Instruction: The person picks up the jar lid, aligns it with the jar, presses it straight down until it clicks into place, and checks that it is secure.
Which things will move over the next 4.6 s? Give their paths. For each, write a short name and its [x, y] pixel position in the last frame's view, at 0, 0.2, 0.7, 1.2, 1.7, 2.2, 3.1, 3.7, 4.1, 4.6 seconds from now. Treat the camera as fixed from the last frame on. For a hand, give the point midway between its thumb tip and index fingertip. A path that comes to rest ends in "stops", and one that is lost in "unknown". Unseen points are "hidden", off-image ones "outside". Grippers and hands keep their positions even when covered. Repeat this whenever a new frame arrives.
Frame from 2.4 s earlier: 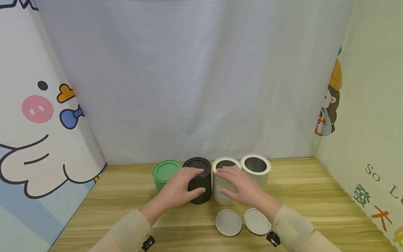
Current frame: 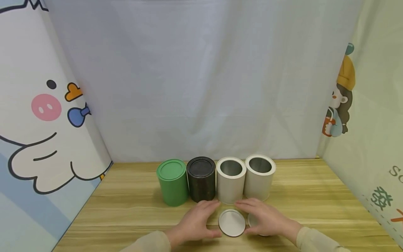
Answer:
white round lid: [232, 223] [232, 223] [232, 223] [232, 223] [231, 224] [231, 224] [232, 215] [231, 204] [231, 195] [231, 188]
left hand: [217, 211] [216, 211] [219, 217] [221, 217] [221, 217] [220, 218] [220, 208] [219, 198] [218, 191] [218, 183]
right hand: [234, 213] [233, 213] [233, 216] [232, 216] [231, 217] [231, 218] [233, 210] [233, 199] [234, 192] [234, 185]

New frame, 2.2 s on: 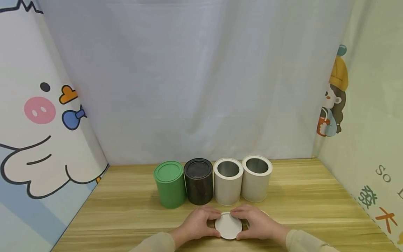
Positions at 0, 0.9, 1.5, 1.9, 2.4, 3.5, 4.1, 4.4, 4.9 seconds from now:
white round lid: [229, 225] [229, 215] [229, 204] [229, 196] [228, 189] [229, 169] stops
left hand: [218, 219] [217, 209] [216, 200] [216, 192] [215, 185] [217, 168] stops
right hand: [228, 219] [230, 210] [231, 200] [231, 193] [231, 186] [234, 168] stops

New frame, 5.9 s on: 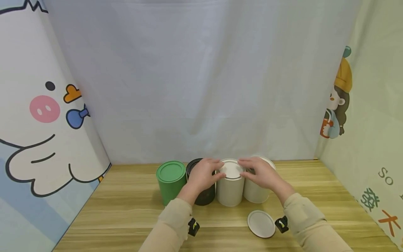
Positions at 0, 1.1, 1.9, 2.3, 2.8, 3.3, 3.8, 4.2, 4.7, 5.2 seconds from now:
left hand: [221, 166] [223, 170] [223, 170] [223, 170] [223, 171] [222, 171] [223, 172] [225, 177] [231, 186] [239, 205]
right hand: [235, 165] [231, 169] [231, 168] [231, 168] [231, 169] [233, 169] [238, 176] [241, 183] [250, 192] [249, 206]

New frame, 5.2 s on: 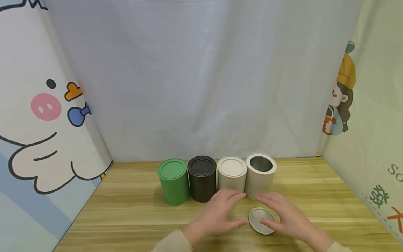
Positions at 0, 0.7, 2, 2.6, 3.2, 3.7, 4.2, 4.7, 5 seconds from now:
left hand: [241, 202] [247, 213] [251, 217] [250, 216] [248, 215] [246, 216] [245, 216] [245, 214] [246, 211]
right hand: [250, 203] [257, 214] [260, 214] [260, 215] [258, 215] [257, 215] [256, 216] [257, 215] [258, 212]

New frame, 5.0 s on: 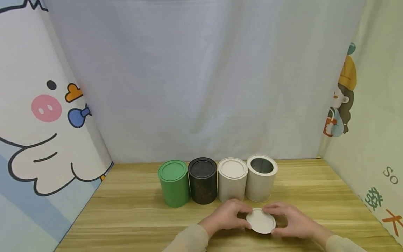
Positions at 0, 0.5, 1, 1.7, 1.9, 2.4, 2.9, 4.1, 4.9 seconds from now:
white round lid: [261, 220] [262, 213] [263, 201] [264, 188] [264, 182] [263, 172] [263, 166] stops
left hand: [247, 213] [247, 205] [247, 195] [249, 182] [250, 177] [249, 169] [250, 164] stops
right hand: [260, 214] [261, 209] [262, 199] [264, 186] [264, 181] [266, 170] [266, 167] stops

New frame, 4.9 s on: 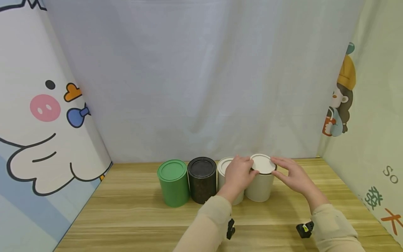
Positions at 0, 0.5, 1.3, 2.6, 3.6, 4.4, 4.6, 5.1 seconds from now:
left hand: [250, 165] [249, 169] [255, 175] [255, 176] [254, 176] [250, 173] stops
right hand: [265, 164] [264, 164] [261, 161] [258, 163] stops

